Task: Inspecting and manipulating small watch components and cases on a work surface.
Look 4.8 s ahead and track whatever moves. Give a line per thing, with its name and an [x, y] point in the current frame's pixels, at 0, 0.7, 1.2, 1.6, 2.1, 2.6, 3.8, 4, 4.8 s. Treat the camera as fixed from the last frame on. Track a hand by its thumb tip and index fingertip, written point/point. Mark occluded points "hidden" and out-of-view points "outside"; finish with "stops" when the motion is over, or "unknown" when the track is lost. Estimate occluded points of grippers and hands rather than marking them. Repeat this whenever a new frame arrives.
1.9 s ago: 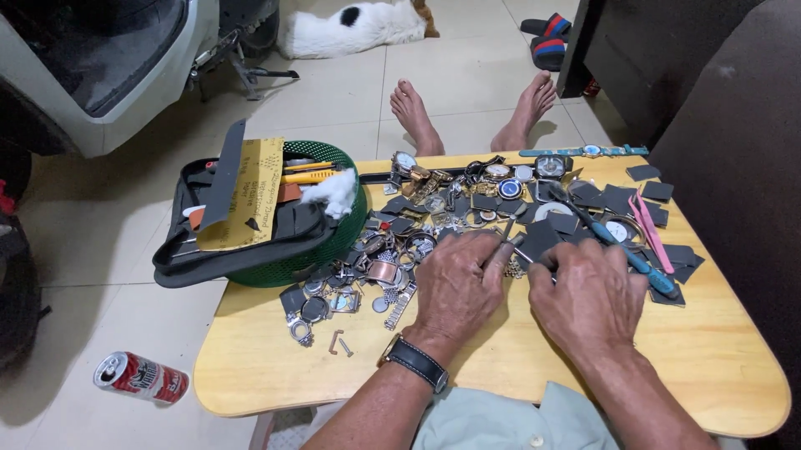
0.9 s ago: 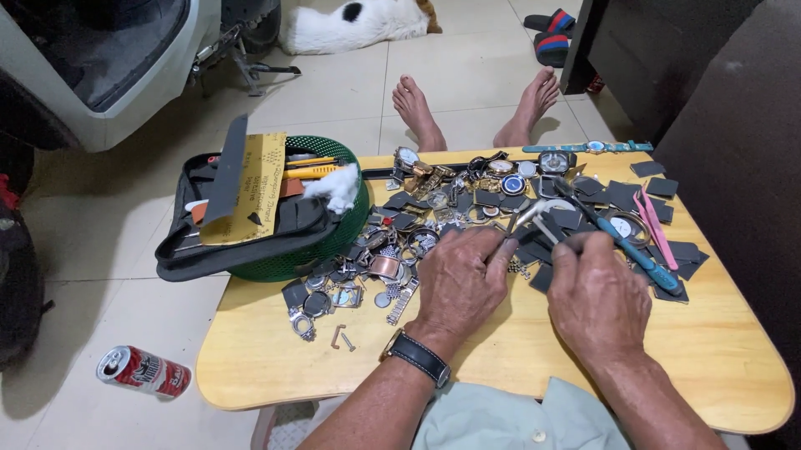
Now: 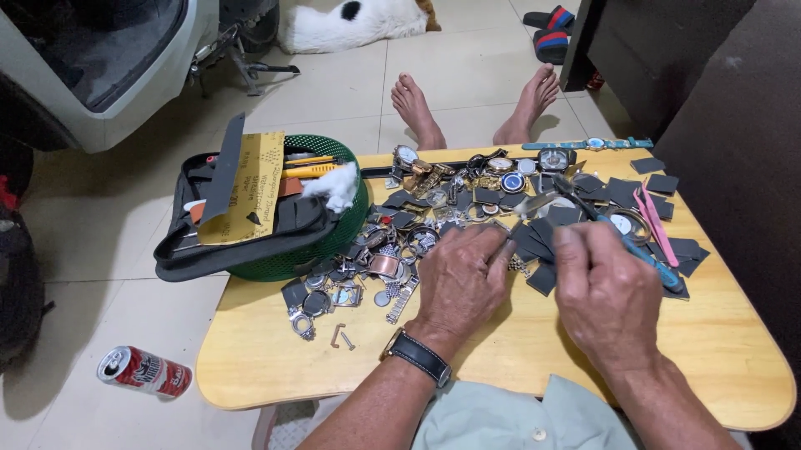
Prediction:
small metal-handled hammer: [553, 221] [581, 214] [627, 320] stops
thin metal pin punch: [513, 229] [514, 229] [522, 229] [529, 228] stops
silver metal link watch band: [516, 262] [517, 264] [514, 264] [504, 245] [500, 248] stops
right hand: [567, 234]/[562, 247] [592, 230]/[592, 245] [517, 229]/[524, 208] [527, 226]/[534, 225] [546, 220]/[550, 218] [539, 223]/[545, 218] [536, 221]/[538, 219] [541, 220]/[542, 219] [546, 219]/[549, 217]

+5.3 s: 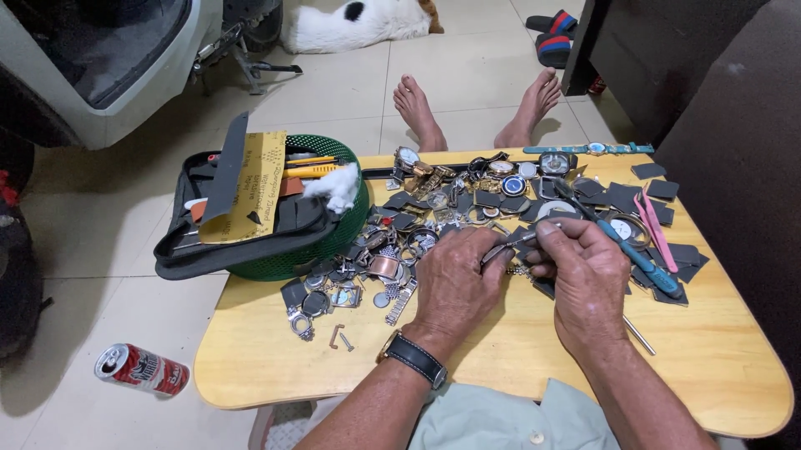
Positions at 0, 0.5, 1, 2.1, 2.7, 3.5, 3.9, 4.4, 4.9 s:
silver metal link watch band: [498, 251] [498, 250] [498, 250] [504, 252] [507, 249] [510, 255] [508, 256] [506, 237] [515, 256]
left hand: [507, 254]/[505, 248] [506, 254]/[505, 247] [508, 253]/[507, 244] [504, 254]/[508, 244] [501, 246]/[501, 235] [505, 245]/[501, 241] [505, 233]/[501, 228] [504, 247]/[496, 204] [499, 247]/[509, 225]
right hand: [543, 226]/[546, 224] [540, 226]/[545, 223] [547, 223]/[551, 221] [533, 230]/[540, 231] [524, 233]/[530, 229] [522, 246]/[514, 237] [522, 251]/[510, 238] [520, 234]/[516, 238] [513, 229]/[512, 235]

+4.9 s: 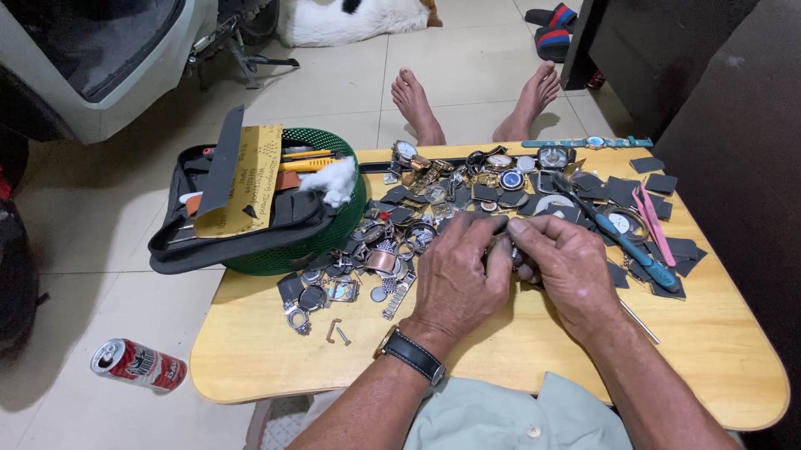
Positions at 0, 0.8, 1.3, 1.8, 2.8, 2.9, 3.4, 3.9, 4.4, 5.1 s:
thin metal pin punch: hidden [527, 232] [522, 234] [524, 235] [524, 235] [524, 235] [523, 236] [546, 225] [531, 231] [519, 238]
left hand: [497, 243]/[507, 221] [500, 251]/[502, 242] stops
right hand: [510, 225]/[510, 231] [538, 209]/[546, 215] [536, 211]/[543, 217] [538, 214]/[545, 219] [540, 213]/[548, 218] [543, 213]/[549, 218] [534, 214]/[548, 219] [533, 221]/[547, 227] [553, 205]/[547, 224] [532, 210]/[528, 236]

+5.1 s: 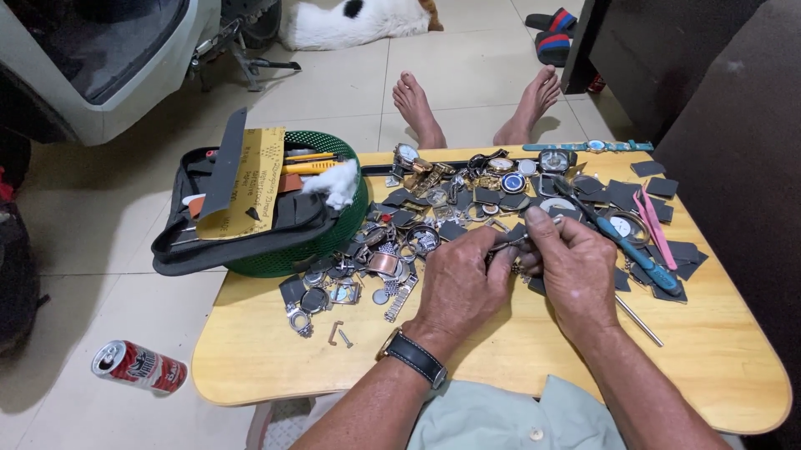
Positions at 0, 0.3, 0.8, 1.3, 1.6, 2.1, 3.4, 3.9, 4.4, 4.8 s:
small metal-handled hammer: [632, 315] [632, 315] [632, 315] [632, 315] [632, 315] [632, 315] [563, 228] [562, 230] [579, 222] [560, 231]
thin metal pin punch: [522, 240] [522, 240] [523, 241] [546, 223] [543, 227] [534, 222] hidden [513, 238] [511, 247] [511, 246]
silver metal link watch band: [507, 250] [507, 250] [508, 249] [507, 247] [507, 247] [504, 245] [510, 264] [518, 268] stops
left hand: [507, 254]/[508, 249] [507, 252]/[507, 250] [507, 254]/[508, 253] [504, 250]/[510, 252] [509, 252]/[510, 249] [506, 255]/[509, 253] [495, 241]/[494, 241] [507, 255]/[505, 252] stops
right hand: [535, 212]/[531, 239] [535, 212]/[529, 240] [532, 218]/[532, 244] [519, 216]/[527, 241] [517, 216]/[526, 239] [513, 216]/[521, 244] [573, 237]/[574, 233] [571, 240]/[569, 246] [587, 235]/[585, 246] [571, 243]/[568, 251]

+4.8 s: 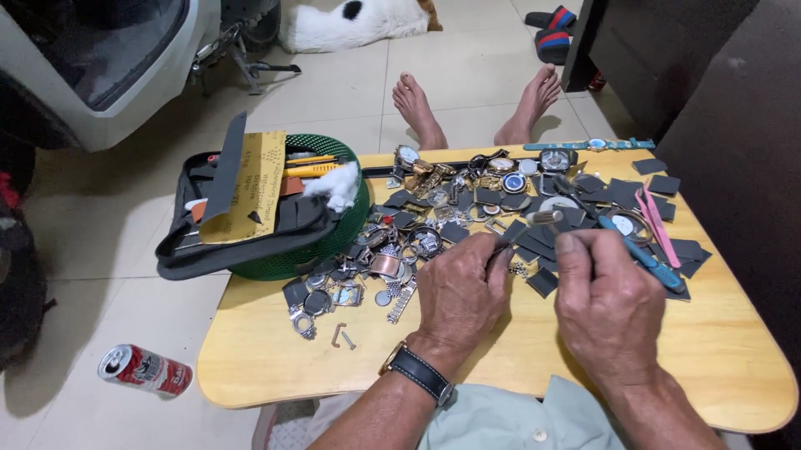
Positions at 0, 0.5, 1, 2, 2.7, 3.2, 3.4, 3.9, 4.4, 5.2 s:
small metal-handled hammer: [557, 230] [554, 233] [555, 241] [630, 306] stops
thin metal pin punch: [509, 245] [506, 244] hidden hidden hidden hidden hidden hidden hidden [555, 230]
silver metal link watch band: [517, 269] [516, 268] [509, 264] [491, 258] [497, 244] [478, 248] [483, 216] [496, 242] [510, 257] [507, 260]
left hand: [504, 256]/[503, 256] [502, 255]/[500, 254] [494, 237]/[487, 240] [506, 252]/[501, 258] [476, 230]/[487, 216] [459, 222]/[463, 209] [470, 198]/[459, 182] [471, 229]/[483, 203] [498, 244]/[494, 243] [487, 230]/[486, 228]
right hand: [569, 241]/[566, 250] [566, 245]/[561, 257] [569, 246]/[580, 255] [497, 231]/[504, 227] [510, 240]/[520, 233] [515, 238]/[523, 233] [502, 244]/[508, 239] [519, 234]/[521, 229] [535, 223]/[537, 220] [554, 227]/[564, 217]

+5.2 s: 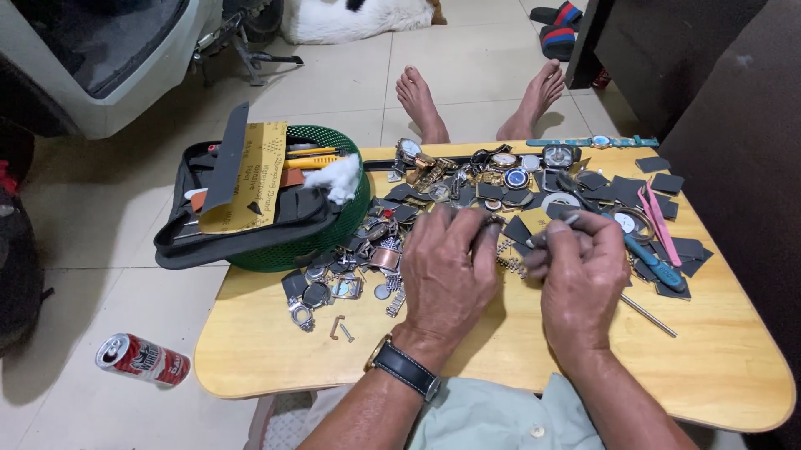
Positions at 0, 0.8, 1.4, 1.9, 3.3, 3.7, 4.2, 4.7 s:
thin metal pin punch: [557, 226] [547, 227] [540, 220] [538, 225] stops
silver metal link watch band: [508, 256] [503, 237] [513, 240] [510, 242] stops
left hand: [488, 225]/[488, 223] [490, 251]/[493, 242] [504, 250]/[506, 238] [504, 241]/[504, 239] stops
right hand: [556, 224]/[566, 214] [545, 225]/[562, 221] [530, 229]/[546, 208] [546, 221]/[560, 208] [539, 222]/[557, 212] [536, 223]/[553, 212] stops

